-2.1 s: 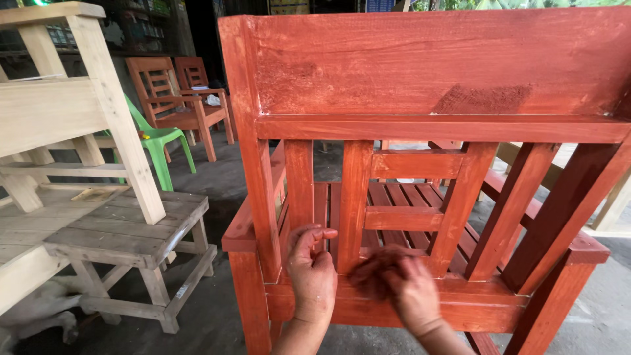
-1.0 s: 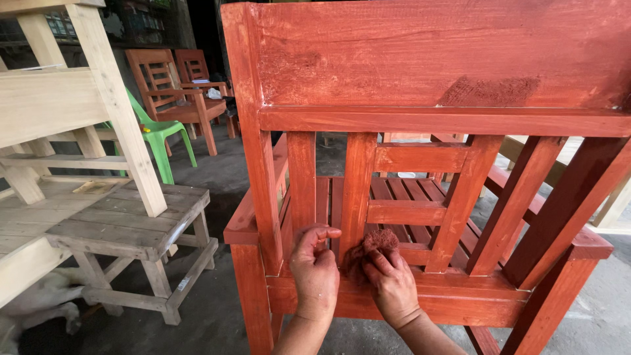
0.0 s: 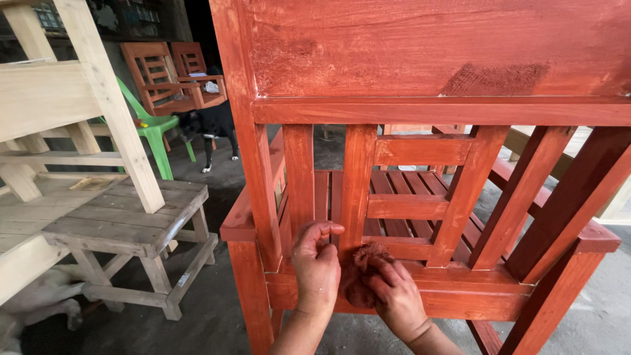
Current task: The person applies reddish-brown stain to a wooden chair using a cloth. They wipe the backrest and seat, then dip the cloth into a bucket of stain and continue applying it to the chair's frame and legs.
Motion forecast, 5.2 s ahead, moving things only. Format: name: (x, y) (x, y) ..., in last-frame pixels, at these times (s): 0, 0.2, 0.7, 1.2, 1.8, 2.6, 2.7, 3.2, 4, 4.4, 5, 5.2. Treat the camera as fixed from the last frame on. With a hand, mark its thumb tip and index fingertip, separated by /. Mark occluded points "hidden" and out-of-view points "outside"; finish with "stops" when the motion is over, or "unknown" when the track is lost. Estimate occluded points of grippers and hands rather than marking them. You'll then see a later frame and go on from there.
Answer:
reddish-brown stained cloth: (364, 271) (352, 263) (383, 239) (396, 278) (532, 222) (391, 132) (364, 171) (278, 308) (233, 286) (246, 299) (223, 171) (236, 235)
left hand: (330, 252)/(338, 232) (331, 245)/(340, 228) (353, 250)/(364, 229) (356, 260)/(366, 242) (407, 244)/(422, 225) (350, 222)/(361, 211) (334, 238)/(347, 221) (215, 303)/(221, 278) (174, 316)/(175, 287) (156, 306)/(161, 278) (183, 302)/(190, 273) (189, 291)/(191, 264)
right hand: (372, 289)/(368, 278) (364, 272)/(360, 260) (400, 250)/(397, 234) (412, 277)/(400, 251) (536, 232)/(542, 212) (396, 143)/(383, 111) (378, 178)/(364, 154) (283, 322)/(273, 303) (248, 289)/(232, 272) (261, 305)/(246, 292) (254, 170)/(214, 145) (248, 251)/(233, 226)

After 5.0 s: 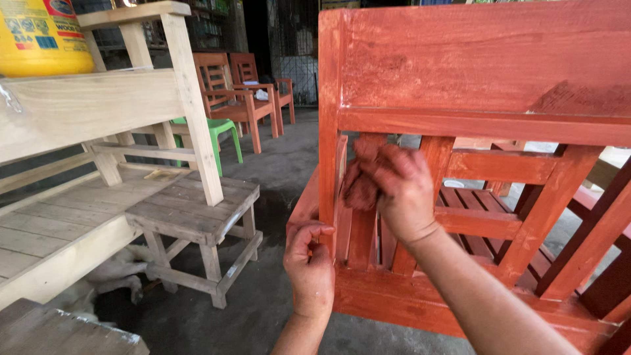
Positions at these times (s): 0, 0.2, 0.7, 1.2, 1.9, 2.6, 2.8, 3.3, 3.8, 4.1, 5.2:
reddish-brown stained cloth: (363, 176) (348, 217) (336, 267) (271, 173) (308, 167) (291, 228) (330, 253) (411, 317) (528, 199) (502, 147) outside
left hand: (322, 251)/(332, 233) (319, 248)/(326, 230) (309, 246)/(315, 226) (257, 257)/(261, 237) (260, 252)/(265, 233) (245, 265)/(251, 245) (298, 270)/(305, 248) (408, 313)/(407, 278) (553, 238)/(566, 163) (503, 155)/(516, 104) outside
right hand: (379, 176)/(362, 161) (355, 228)/(348, 211) (342, 270)/(332, 255) (283, 184)/(266, 165) (313, 172)/(325, 147) (296, 245)/(304, 224) (333, 273)/(339, 258) (408, 311)/(401, 301) (593, 203)/(534, 167) outside/(594, 185) outside

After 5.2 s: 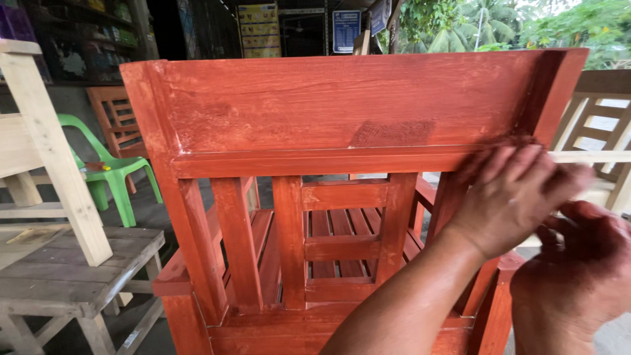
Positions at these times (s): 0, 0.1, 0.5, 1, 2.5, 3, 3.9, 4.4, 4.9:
reddish-brown stained cloth: (485, 161) (494, 164) (356, 176) (206, 202) (196, 217) (197, 310) (216, 308) (315, 325) outside
left hand: (553, 185)/(583, 168) (555, 197)/(565, 191) (384, 216)/(394, 207) (217, 232)/(228, 207) (193, 237)/(203, 202) (206, 343)/(218, 316) (250, 318)/(267, 297) outside outside
right hand: (608, 229)/(580, 224) (611, 234)/(583, 226) (485, 244)/(470, 240) (429, 251)/(409, 250) (355, 273)/(339, 270) (303, 308)/(289, 308) (351, 314)/(338, 314) (366, 325)/(352, 326) (301, 350)/(290, 351)

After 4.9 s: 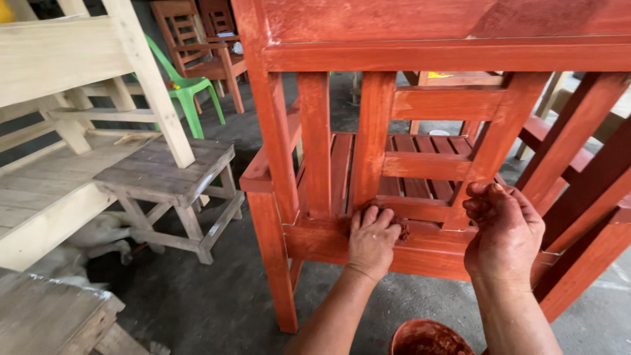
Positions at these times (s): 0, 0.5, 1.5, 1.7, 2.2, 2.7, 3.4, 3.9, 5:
reddish-brown stained cloth: (388, 225) (290, 222) (229, 226) (238, 245) (224, 263) (162, 268) (113, 220) (72, 194) (184, 288)
left hand: (393, 235)/(395, 233) (307, 231)/(310, 214) (239, 231)/(234, 219) (246, 256)/(242, 238) (234, 269)/(219, 255) (150, 263)/(156, 258) (98, 213)/(96, 210) (59, 193)/(47, 187) (191, 301)/(184, 276)
right hand: (500, 188)/(488, 189) (453, 193)/(445, 193) (313, 204)/(305, 205) (297, 212)/(291, 214) (249, 223)/(246, 226) (140, 197)/(137, 201) (93, 182)/(91, 186) (80, 186)/(76, 189) (187, 308)/(194, 303)

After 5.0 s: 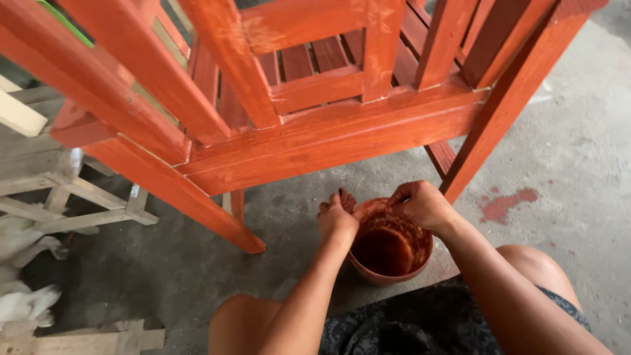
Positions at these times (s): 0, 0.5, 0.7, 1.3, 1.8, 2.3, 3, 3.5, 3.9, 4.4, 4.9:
reddish-brown stained cloth: (345, 202) (355, 201) (356, 211) (352, 198) (394, 166) (581, 132) outside outside hidden hidden hidden
plastic bucket of stain: (388, 242) (383, 234) (380, 234) (385, 229) (454, 193) outside outside outside hidden hidden hidden
left hand: (361, 209)/(334, 193) (365, 234)/(357, 191) (355, 233)/(355, 182) (352, 212)/(345, 191) (397, 172)/(390, 159) (596, 150)/(570, 111) outside outside unknown
right hand: (392, 211)/(391, 205) (401, 213)/(395, 203) (401, 214)/(393, 200) (409, 201)/(403, 199) (475, 169)/(464, 162) outside outside outside unknown

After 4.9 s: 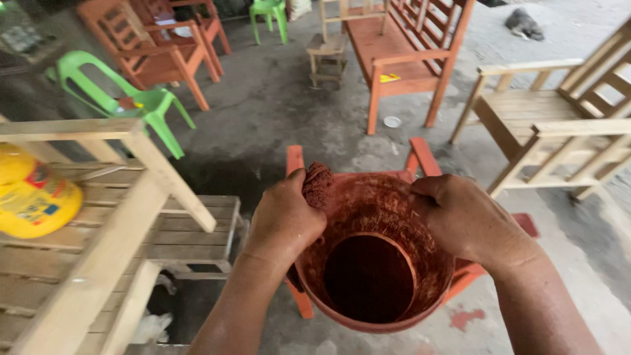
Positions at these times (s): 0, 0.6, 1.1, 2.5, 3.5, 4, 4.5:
reddish-brown stained cloth: (317, 186) (180, 134) (208, 108) (250, 91) (316, 103) (312, 110) (292, 104)
plastic bucket of stain: (373, 252) (224, 189) (236, 152) (264, 131) (331, 141) (325, 144) (298, 140)
left hand: (313, 204)/(311, 184) (180, 145)/(177, 133) (208, 121)/(205, 111) (244, 102)/(248, 90) (311, 113)/(314, 101) (306, 121)/(307, 112) (285, 115)/(288, 108)
right hand: (406, 195)/(408, 196) (248, 145)/(257, 143) (262, 125)/(263, 122) (296, 113)/(301, 118) (363, 119)/(365, 124) (353, 123)/(354, 127) (326, 123)/(331, 128)

